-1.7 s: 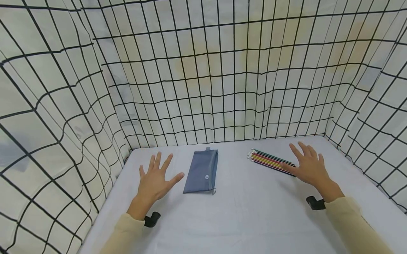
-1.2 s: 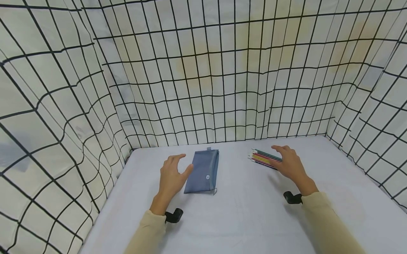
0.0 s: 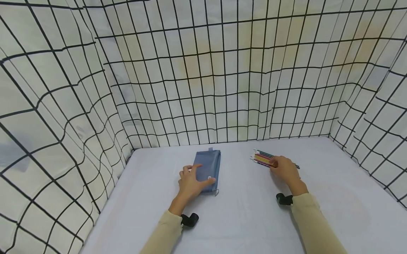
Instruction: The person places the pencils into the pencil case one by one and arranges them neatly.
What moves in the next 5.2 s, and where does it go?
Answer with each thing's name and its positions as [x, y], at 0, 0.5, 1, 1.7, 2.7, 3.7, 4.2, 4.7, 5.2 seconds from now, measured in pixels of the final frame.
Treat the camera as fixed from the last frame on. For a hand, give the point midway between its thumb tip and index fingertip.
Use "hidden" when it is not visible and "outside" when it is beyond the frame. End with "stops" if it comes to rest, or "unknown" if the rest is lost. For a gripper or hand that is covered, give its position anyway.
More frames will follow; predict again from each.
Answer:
black pencil: [274, 168] [275, 169] [275, 170] [275, 172] [272, 168] [257, 171] [245, 174] [233, 174] [223, 173]
right hand: [262, 166] [264, 167] [264, 170] [265, 171] [261, 164] [246, 164] [236, 167] [225, 167] [214, 167]

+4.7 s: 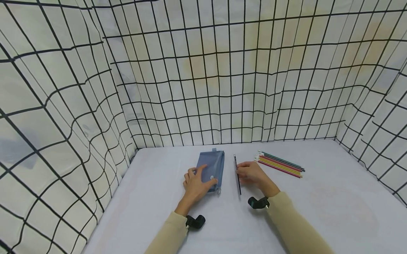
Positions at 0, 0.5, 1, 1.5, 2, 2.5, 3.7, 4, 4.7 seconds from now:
black pencil: [238, 176] [227, 175] [223, 176] [222, 176] hidden hidden hidden hidden hidden
right hand: [229, 168] [218, 168] [214, 166] [214, 165] [212, 166] [215, 164] [257, 162] [261, 163] [266, 166]

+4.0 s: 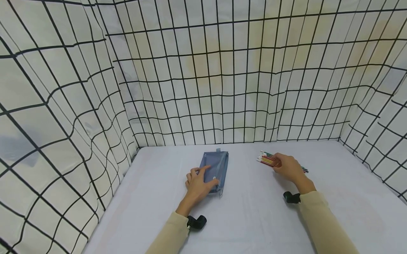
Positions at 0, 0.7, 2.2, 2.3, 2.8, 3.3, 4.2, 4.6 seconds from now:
red pencil: [281, 169] [280, 170] [279, 168] [280, 167] [279, 165] [278, 162] [270, 164] [265, 166]
right hand: [264, 164] [269, 166] [267, 164] [267, 163] [267, 160] [267, 156] [262, 157] [257, 159]

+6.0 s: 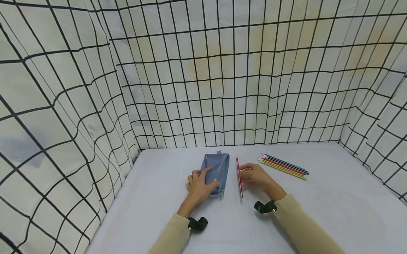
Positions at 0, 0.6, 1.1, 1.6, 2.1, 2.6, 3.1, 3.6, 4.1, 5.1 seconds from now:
red pencil: [239, 178] [228, 177] [224, 176] [223, 176] hidden hidden hidden hidden hidden hidden
right hand: [231, 171] [219, 171] [216, 168] [215, 167] [215, 169] [220, 165] [235, 162] [254, 162] [263, 165] [269, 168]

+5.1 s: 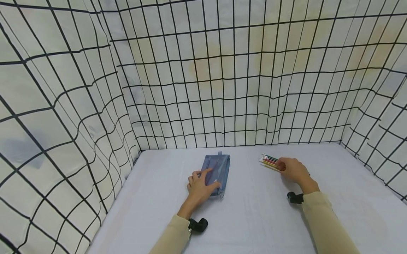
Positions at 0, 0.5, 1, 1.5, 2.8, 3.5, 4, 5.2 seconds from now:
yellow pencil: [283, 173] [283, 173] [282, 171] [282, 170] [272, 168] [264, 170] [258, 172] [233, 179]
right hand: [270, 169] [270, 170] [269, 168] [269, 165] [261, 160] [255, 161] [249, 164] [225, 172]

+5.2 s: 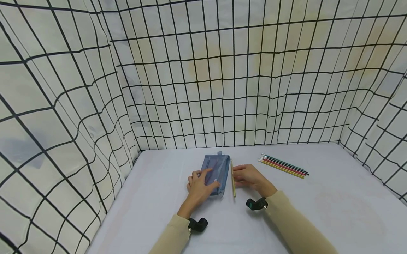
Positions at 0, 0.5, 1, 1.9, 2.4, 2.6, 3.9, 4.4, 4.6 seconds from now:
yellow pencil: [233, 179] [227, 177] [224, 177] hidden hidden hidden hidden hidden hidden
right hand: [224, 172] [218, 169] [216, 167] [216, 169] [229, 166] [237, 166] [268, 165] [270, 167] [270, 168]

